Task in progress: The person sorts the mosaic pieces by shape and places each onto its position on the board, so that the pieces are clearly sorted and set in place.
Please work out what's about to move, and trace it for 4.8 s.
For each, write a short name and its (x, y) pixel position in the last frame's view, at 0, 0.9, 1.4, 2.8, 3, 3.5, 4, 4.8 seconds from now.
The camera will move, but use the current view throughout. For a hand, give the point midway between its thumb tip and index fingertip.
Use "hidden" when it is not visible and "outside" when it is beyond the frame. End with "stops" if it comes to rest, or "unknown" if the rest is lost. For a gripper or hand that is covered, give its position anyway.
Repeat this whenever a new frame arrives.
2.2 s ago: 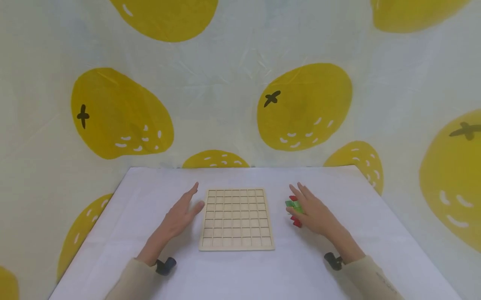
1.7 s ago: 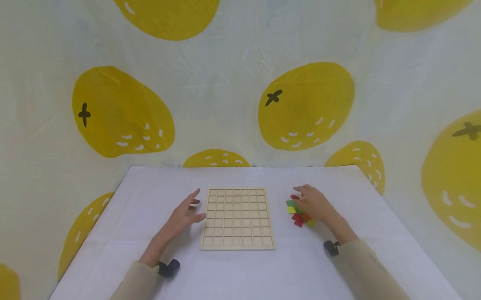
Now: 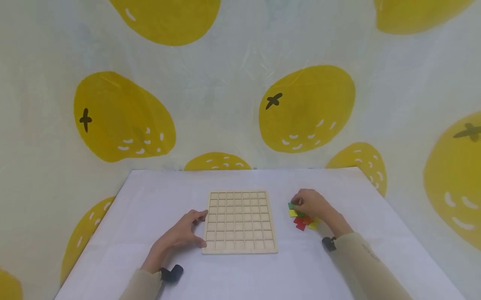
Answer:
green square tile: (292, 206) (293, 204) (285, 196) (240, 194) (232, 196) (219, 202) (213, 207) (213, 208)
right hand: (297, 207) (297, 206) (289, 199) (245, 196) (237, 199) (224, 203) (217, 209) (217, 211)

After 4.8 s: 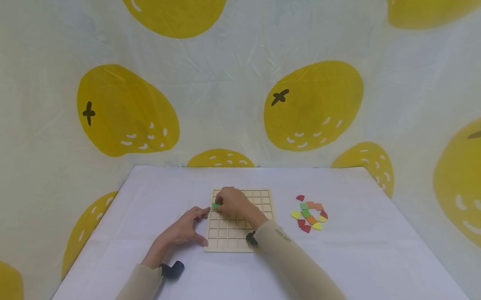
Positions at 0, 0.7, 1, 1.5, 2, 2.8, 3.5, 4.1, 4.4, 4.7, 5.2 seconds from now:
right hand: (220, 209) (220, 207) (220, 207) (223, 205) (243, 197) (282, 199) (298, 211) stops

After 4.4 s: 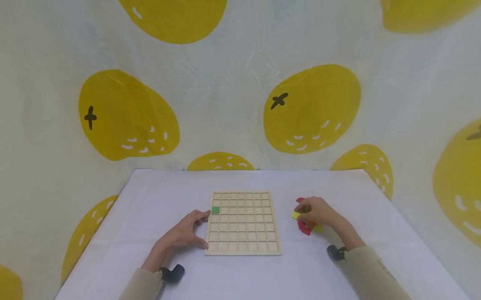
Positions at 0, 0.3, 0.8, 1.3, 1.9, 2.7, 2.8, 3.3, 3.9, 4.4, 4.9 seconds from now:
yellow square tile: (296, 215) (296, 215) (295, 212) (290, 209) (280, 206) (261, 205) (258, 205) (249, 206) (238, 208) (233, 209) (229, 210)
right hand: (301, 218) (302, 218) (301, 215) (296, 211) (286, 207) (266, 206) (264, 206) (254, 207) (243, 210) (237, 210) (234, 211)

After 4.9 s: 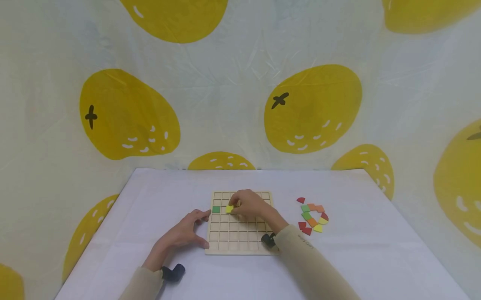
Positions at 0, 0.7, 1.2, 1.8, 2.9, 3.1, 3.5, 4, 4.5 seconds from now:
right hand: (234, 210) (232, 210) (230, 211) (229, 211) (229, 210) (231, 209) (237, 206) (253, 206) (268, 205)

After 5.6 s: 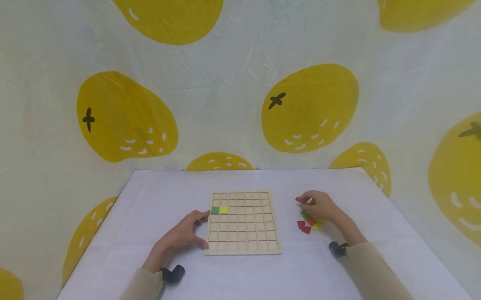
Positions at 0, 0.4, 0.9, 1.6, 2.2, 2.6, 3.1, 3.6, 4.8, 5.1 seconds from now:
light green square tile: (303, 207) (303, 207) (303, 207) (303, 207) (302, 205) (298, 203) (291, 203) (284, 203) (263, 203) (259, 205)
right hand: (304, 207) (310, 208) (309, 208) (308, 209) (307, 207) (303, 205) (296, 204) (289, 204) (267, 204) (264, 206)

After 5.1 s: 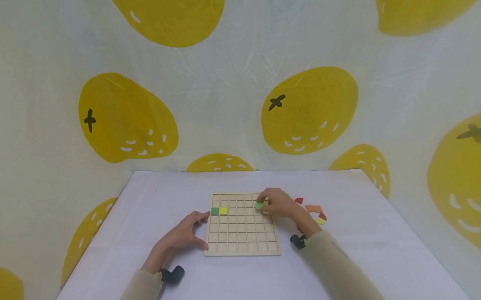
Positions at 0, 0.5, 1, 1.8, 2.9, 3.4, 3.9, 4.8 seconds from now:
light green square tile: (259, 206) (252, 207) (245, 208) (238, 210) (234, 210) stops
right hand: (263, 207) (255, 208) (249, 209) (242, 212) (239, 211) stops

